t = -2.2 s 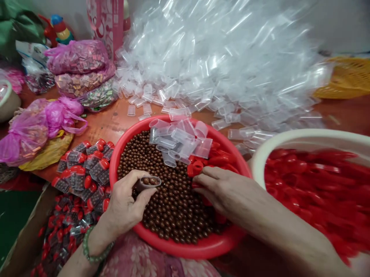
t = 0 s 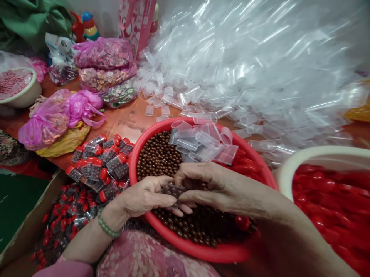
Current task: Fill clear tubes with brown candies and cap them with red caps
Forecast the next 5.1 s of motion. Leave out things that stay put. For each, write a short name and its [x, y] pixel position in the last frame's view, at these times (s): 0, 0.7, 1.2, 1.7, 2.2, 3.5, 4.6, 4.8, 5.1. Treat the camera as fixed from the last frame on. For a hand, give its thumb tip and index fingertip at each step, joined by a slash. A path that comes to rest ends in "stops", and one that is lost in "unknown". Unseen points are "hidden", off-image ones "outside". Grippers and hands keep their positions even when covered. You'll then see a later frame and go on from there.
clear plastic tube: [173, 191] [165, 190] [175, 192] [174, 187] [168, 182] [166, 177] [164, 179] stops
red plastic cap: hidden hidden hidden hidden [211, 180] [196, 181] [186, 186] [186, 183] [190, 185]
left hand: [182, 203]/[189, 194] [173, 172]/[177, 190] [196, 213]/[191, 194] [196, 208]/[188, 190] [195, 203]/[182, 181] [200, 188]/[180, 182] [196, 185]/[182, 181] [195, 185]/[180, 181] [184, 177]/[178, 178]
right hand: [178, 194]/[182, 195] [223, 196]/[215, 187] [227, 204]/[217, 201] [219, 197]/[210, 183] [195, 179]/[196, 174] [191, 186]/[189, 173] [186, 191]/[191, 184] [185, 187]/[190, 180] [187, 187]/[190, 176]

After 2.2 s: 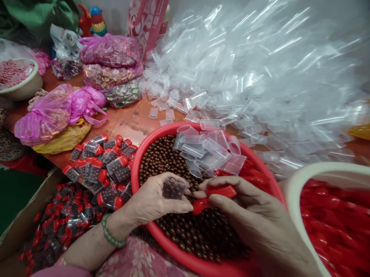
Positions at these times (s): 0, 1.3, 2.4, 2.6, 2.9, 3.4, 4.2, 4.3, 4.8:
clear plastic tube: [173, 189] [173, 184] [170, 186] [169, 187] [169, 184] [166, 186] [168, 181] [170, 182] [174, 182]
red plastic cap: [221, 191] [204, 190] [193, 195] [193, 192] [197, 194] [207, 170] [184, 172] [188, 174] [194, 168]
left hand: [205, 216]/[189, 189] [212, 201]/[187, 191] [207, 196]/[188, 190] [206, 196]/[187, 190] [195, 187]/[185, 186] [163, 166]/[190, 183] [191, 190]/[187, 186] [189, 191]/[187, 188] [187, 191]/[188, 184]
right hand: [204, 189]/[204, 182] [198, 196]/[195, 181] [193, 200]/[198, 193] [192, 197]/[197, 188] [194, 197]/[196, 184] [202, 172]/[202, 157] [183, 175]/[175, 172] [188, 177]/[179, 175] [199, 172]/[192, 163]

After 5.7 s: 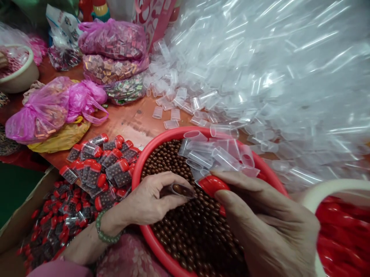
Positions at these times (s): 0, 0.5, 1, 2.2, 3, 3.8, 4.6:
clear plastic tube: [179, 190] [174, 192] [178, 193] [176, 194] [129, 240] hidden hidden
red plastic cap: [213, 185] [191, 188] [186, 186] [180, 186] [137, 228] hidden hidden
clear plastic tube: hidden hidden hidden hidden hidden [191, 174] [196, 181]
left hand: [191, 204]/[198, 199] [189, 202]/[198, 197] [190, 203]/[192, 203] [204, 199]/[199, 207] [128, 210]/[146, 235] [179, 182]/[177, 170] [189, 188]/[192, 171]
right hand: [212, 191]/[211, 175] [194, 196]/[190, 183] [189, 193]/[185, 179] [167, 202]/[173, 175] [158, 231]/[144, 205] [196, 162]/[193, 157] [210, 178]/[210, 167]

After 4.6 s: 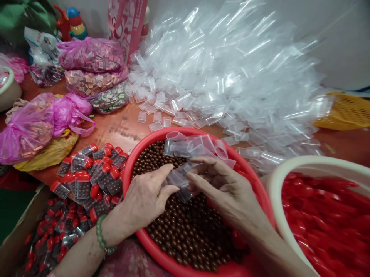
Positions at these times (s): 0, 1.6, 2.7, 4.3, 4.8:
clear plastic tube: [179, 179] hidden [170, 188] [169, 196] [166, 191]
left hand: [174, 187]/[174, 170] [155, 189]/[156, 192] [172, 201]/[177, 186] [186, 215]/[174, 194] [185, 212]/[173, 194]

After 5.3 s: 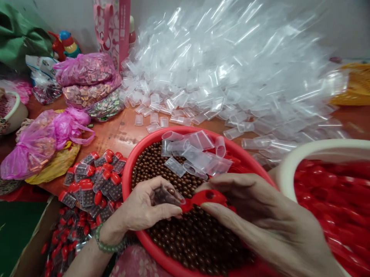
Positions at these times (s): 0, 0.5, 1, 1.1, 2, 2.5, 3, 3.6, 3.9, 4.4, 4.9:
clear plastic tube: [168, 196] [162, 192] [155, 186] [156, 187] [164, 208] [159, 206] [164, 197] [159, 195] [158, 196] [168, 222] hidden
red plastic cap: [209, 199] [192, 190] [201, 202] [194, 211] [183, 201] [177, 195] [170, 189] [163, 186] [163, 187] [171, 209] [139, 236]
left hand: [192, 212]/[179, 199] [190, 216]/[172, 197] [180, 201]/[163, 188] [185, 207]/[164, 190] [177, 254]/[172, 218] [171, 251]/[171, 218] [191, 212]/[180, 202] [184, 206]/[176, 199] [178, 209]/[174, 200] [168, 190]/[165, 207] [137, 216]/[148, 232]
right hand: [202, 203]/[206, 185] [191, 189]/[195, 183] [198, 205]/[195, 191] [194, 217]/[181, 198] unknown

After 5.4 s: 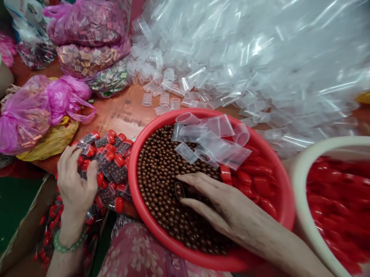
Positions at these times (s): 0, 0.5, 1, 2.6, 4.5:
clear plastic tube: [180, 190] [182, 184] [190, 180] [181, 176] [180, 177]
left hand: [97, 163]/[90, 149] [160, 183]/[166, 171] [172, 190]/[177, 160] [204, 184]/[193, 170] [190, 187]/[197, 169]
right hand: [184, 198]/[174, 180] [184, 191]/[174, 175] [186, 189]/[174, 170] [242, 191]/[228, 178] [234, 176]/[231, 163]

